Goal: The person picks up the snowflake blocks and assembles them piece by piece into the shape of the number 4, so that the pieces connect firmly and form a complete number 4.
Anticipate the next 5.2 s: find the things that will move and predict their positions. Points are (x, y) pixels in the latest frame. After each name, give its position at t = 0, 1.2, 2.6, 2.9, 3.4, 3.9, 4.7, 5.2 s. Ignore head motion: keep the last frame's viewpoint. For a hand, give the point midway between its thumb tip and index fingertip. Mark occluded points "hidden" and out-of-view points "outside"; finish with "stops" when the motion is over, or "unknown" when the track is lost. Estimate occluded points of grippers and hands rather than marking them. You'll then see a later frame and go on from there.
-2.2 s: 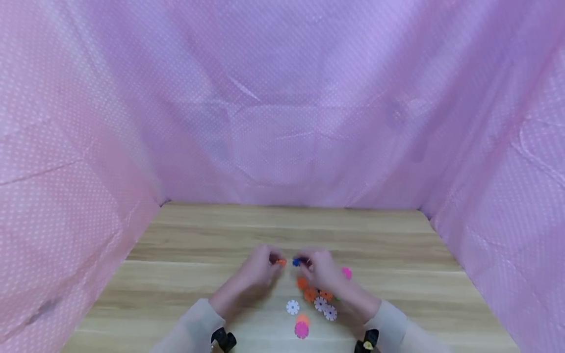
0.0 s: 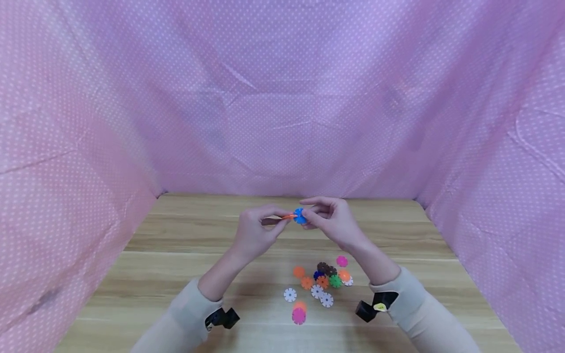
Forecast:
orange snowflake block: (289, 217) (271, 205) (274, 208) (273, 208) (274, 207) (278, 208) (282, 211) (281, 211)
blue snowflake block: (300, 216) (281, 204) (284, 207) (285, 207) (284, 206) (288, 207) (292, 211) (292, 212)
orange snowflake block: (298, 272) (298, 272) (302, 255) (312, 228) (310, 204) (299, 202) (297, 209) (296, 210)
left hand: (288, 219) (270, 209) (273, 213) (273, 213) (272, 212) (277, 212) (281, 214) (281, 214)
right hand: (301, 210) (291, 271) (301, 257) (312, 231) (314, 207) (306, 204) (303, 209) (303, 212)

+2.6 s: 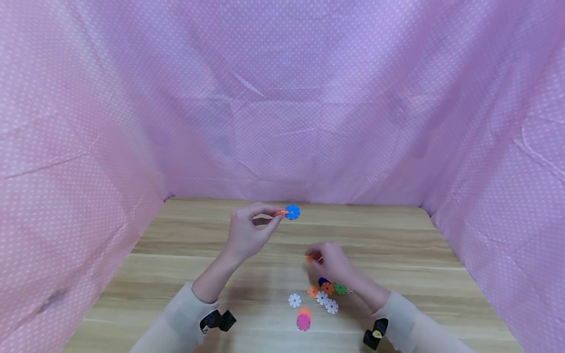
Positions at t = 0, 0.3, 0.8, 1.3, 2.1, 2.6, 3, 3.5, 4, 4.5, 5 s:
orange snowflake block: (311, 259) (321, 232) (322, 211) (313, 208) (311, 213) (310, 214) (309, 213) (309, 212) (310, 209) (304, 206) (305, 206)
right hand: (307, 262) (318, 235) (320, 212) (312, 209) (310, 214) (310, 216) (309, 216) (309, 216) (309, 213) (329, 216) (342, 232)

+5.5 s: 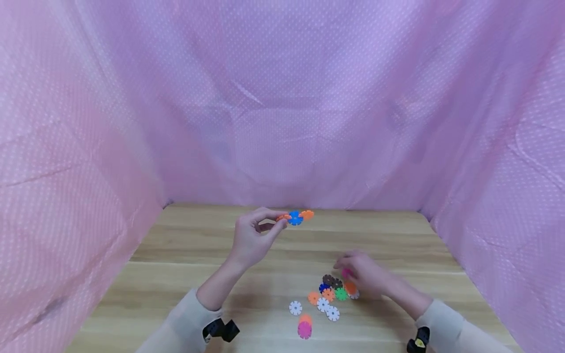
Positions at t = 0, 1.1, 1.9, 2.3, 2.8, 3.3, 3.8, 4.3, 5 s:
orange snowflake block: (284, 218) (283, 221) (286, 222) (286, 222) (287, 223) (290, 225) (291, 227) (291, 226) (281, 217)
blue snowflake block: (295, 218) (294, 221) (297, 223) (297, 223) (299, 223) (301, 226) (301, 229) (300, 227) (292, 218)
orange snowflake block: (307, 215) (307, 218) (309, 219) (309, 219) (311, 221) (312, 224) (312, 226) (312, 223) (304, 214)
pink snowflake block: (347, 273) (347, 269) (336, 222) (326, 220) (322, 222) (324, 226) (325, 229) (323, 226) (316, 212)
left hand: (286, 222) (285, 224) (287, 227) (288, 227) (289, 227) (291, 230) (292, 233) (291, 230) (282, 221)
right hand: (339, 275) (342, 274) (333, 219) (322, 216) (319, 217) (320, 221) (320, 223) (318, 221) (337, 217)

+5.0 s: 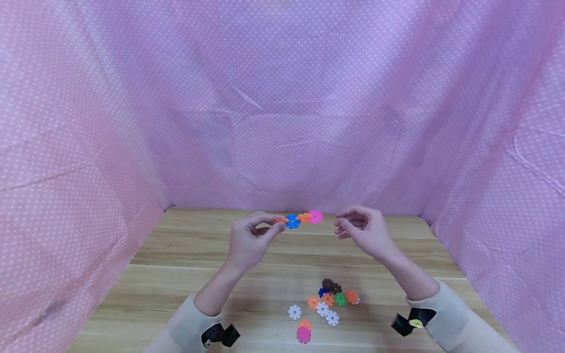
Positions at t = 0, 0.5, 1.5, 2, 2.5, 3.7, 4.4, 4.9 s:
orange snowflake block: (351, 296) (351, 296) (351, 294) (354, 290) (352, 247) (334, 215) (328, 216) (329, 218)
right hand: (337, 221) (344, 255) (346, 301) (348, 298) (349, 252) (335, 215) (327, 217) (328, 219)

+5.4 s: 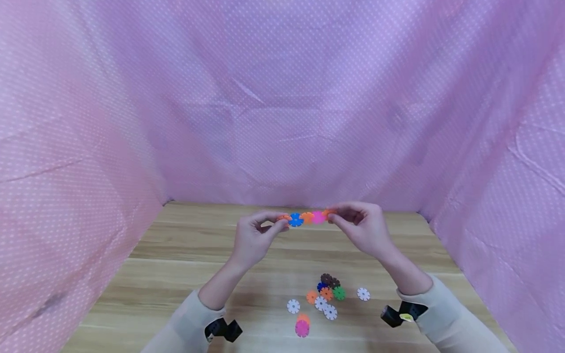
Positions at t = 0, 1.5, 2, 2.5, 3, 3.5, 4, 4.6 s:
orange snowflake block: (285, 218) (276, 211) (275, 212) (275, 214) (276, 212) (276, 212) (276, 214) (279, 215)
white snowflake block: (363, 293) (363, 293) (360, 292) (363, 292) (359, 271) (354, 239) (346, 210) (336, 210)
right hand: (327, 217) (361, 283) (357, 299) (360, 299) (357, 276) (354, 242) (352, 214) (340, 216)

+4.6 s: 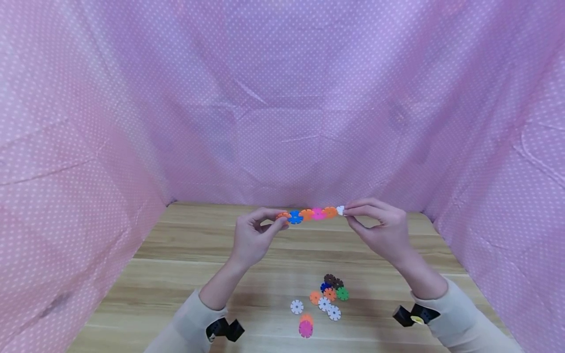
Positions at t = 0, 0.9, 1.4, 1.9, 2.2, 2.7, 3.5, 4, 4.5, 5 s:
orange snowflake block: (283, 216) (285, 215) (278, 211) (271, 207) (271, 206) (271, 209) (274, 211) stops
blue snowflake block: (296, 217) (297, 216) (289, 210) (281, 204) (279, 203) (280, 205) (283, 207) (285, 210) stops
orange snowflake block: (306, 215) (307, 214) (300, 205) (289, 197) (288, 194) (288, 196) (291, 200) (294, 201) stops
pink snowflake block: (319, 214) (320, 215) (311, 204) (298, 193) (297, 189) (298, 191) (301, 194) (303, 196) stops
orange snowflake block: (330, 212) (330, 213) (323, 200) (308, 185) (306, 183) (307, 183) (310, 186) (313, 189) stops
white snowflake block: (342, 210) (339, 211) (336, 198) (321, 179) (318, 176) (318, 177) (323, 180) (326, 184) stops
green snowflake block: (343, 294) (343, 294) (343, 294) (343, 294) (343, 294) (341, 291) (356, 215) (354, 174) (340, 176) (337, 177)
left hand: (285, 220) (286, 220) (278, 215) (271, 211) (269, 210) (271, 212) (273, 214) stops
right hand: (345, 216) (340, 219) (346, 208) (345, 257) (344, 283) (341, 296) (358, 215) (357, 173) (345, 176) (343, 180)

